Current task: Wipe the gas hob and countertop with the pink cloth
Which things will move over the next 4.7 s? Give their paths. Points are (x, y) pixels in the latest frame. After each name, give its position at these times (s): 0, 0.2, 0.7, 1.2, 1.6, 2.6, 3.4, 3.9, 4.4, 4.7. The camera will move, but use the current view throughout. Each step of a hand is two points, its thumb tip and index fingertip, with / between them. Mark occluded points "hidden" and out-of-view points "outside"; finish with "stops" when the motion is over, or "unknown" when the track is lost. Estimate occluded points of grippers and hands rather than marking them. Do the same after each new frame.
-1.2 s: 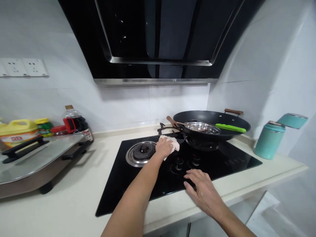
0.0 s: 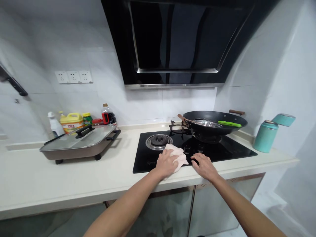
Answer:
pink cloth: (175, 157) (163, 155) (146, 146) (152, 134) (164, 132) (185, 139) (174, 151) (171, 170) (160, 178) (183, 173)
left hand: (177, 161)/(178, 155) (164, 158)/(167, 154) (147, 146)/(147, 143) (155, 133)/(155, 132) (169, 133)/(165, 130) (188, 142)/(189, 139) (177, 156)/(177, 151) (173, 180)/(176, 170) (145, 176)/(145, 172) (139, 174)/(139, 169)
right hand: (193, 160)/(191, 159) (193, 161)/(191, 159) (193, 162)/(191, 160) (193, 164)/(191, 160) (193, 163)/(191, 160) (194, 160)/(190, 160) (195, 160)/(190, 160) (181, 159)/(177, 159) (151, 197)/(151, 167) (177, 176)/(174, 160)

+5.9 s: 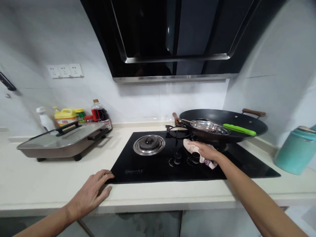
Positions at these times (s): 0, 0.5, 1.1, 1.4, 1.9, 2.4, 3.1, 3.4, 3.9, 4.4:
pink cloth: (200, 152) (233, 170) (249, 169) (213, 190) (191, 173) (176, 199) (165, 158) (170, 151) (153, 169) (167, 186)
right hand: (199, 151)/(188, 144) (230, 168)/(218, 157) (240, 163)/(237, 158) (213, 190)/(205, 178) (186, 165)/(188, 160) (179, 199)/(170, 185) (164, 151)/(163, 148) (171, 148)/(171, 145) (153, 171)/(148, 160) (172, 192)/(163, 177)

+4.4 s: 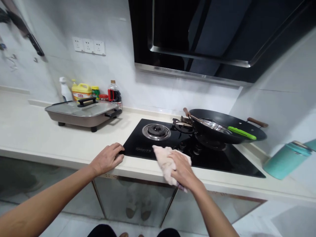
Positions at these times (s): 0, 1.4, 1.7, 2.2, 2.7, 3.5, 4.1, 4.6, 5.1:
pink cloth: (169, 165) (229, 174) (262, 183) (198, 185) (192, 181) (183, 176) (122, 167) (204, 181) (150, 172)
right hand: (173, 171)/(167, 158) (226, 182)/(240, 181) (252, 184)/(275, 194) (187, 180)/(200, 188) unknown

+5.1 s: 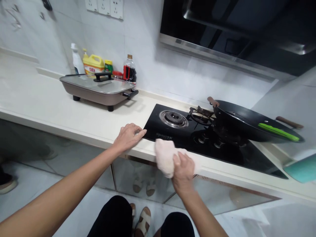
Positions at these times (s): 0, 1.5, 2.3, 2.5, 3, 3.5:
pink cloth: (170, 158) (204, 169) (159, 158) (163, 155) (186, 166) (108, 144)
left hand: (145, 131)/(142, 134) (145, 130)/(142, 134) (164, 172)/(170, 150) (168, 171)/(173, 153) (191, 173)/(196, 165) (113, 154)/(114, 140)
right hand: (174, 161)/(171, 155) (209, 172)/(207, 163) (176, 167)/(174, 152) (200, 151)/(197, 145) (202, 149)/(196, 146) (199, 154)/(193, 150)

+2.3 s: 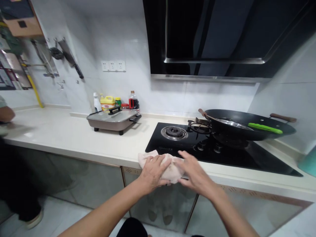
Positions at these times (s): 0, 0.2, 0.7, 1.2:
pink cloth: (163, 167) (167, 165) (190, 173) (122, 161)
left hand: (169, 181)/(171, 159) (173, 180)/(175, 162) (195, 179)/(199, 171) (126, 170)/(126, 158)
right hand: (179, 174)/(174, 159) (198, 156)/(196, 151) (204, 156)/(199, 154) (201, 160)/(197, 159)

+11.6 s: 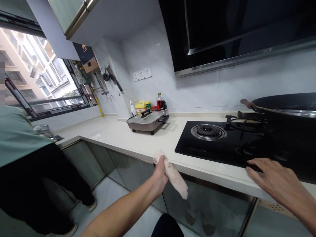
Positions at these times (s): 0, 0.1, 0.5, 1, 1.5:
pink cloth: (173, 174) (189, 182) (180, 186) (164, 149) (167, 136)
left hand: (164, 154)/(168, 157) (177, 158)/(182, 162) (180, 160)/(185, 164) (163, 140)/(160, 135) (173, 138)/(170, 132)

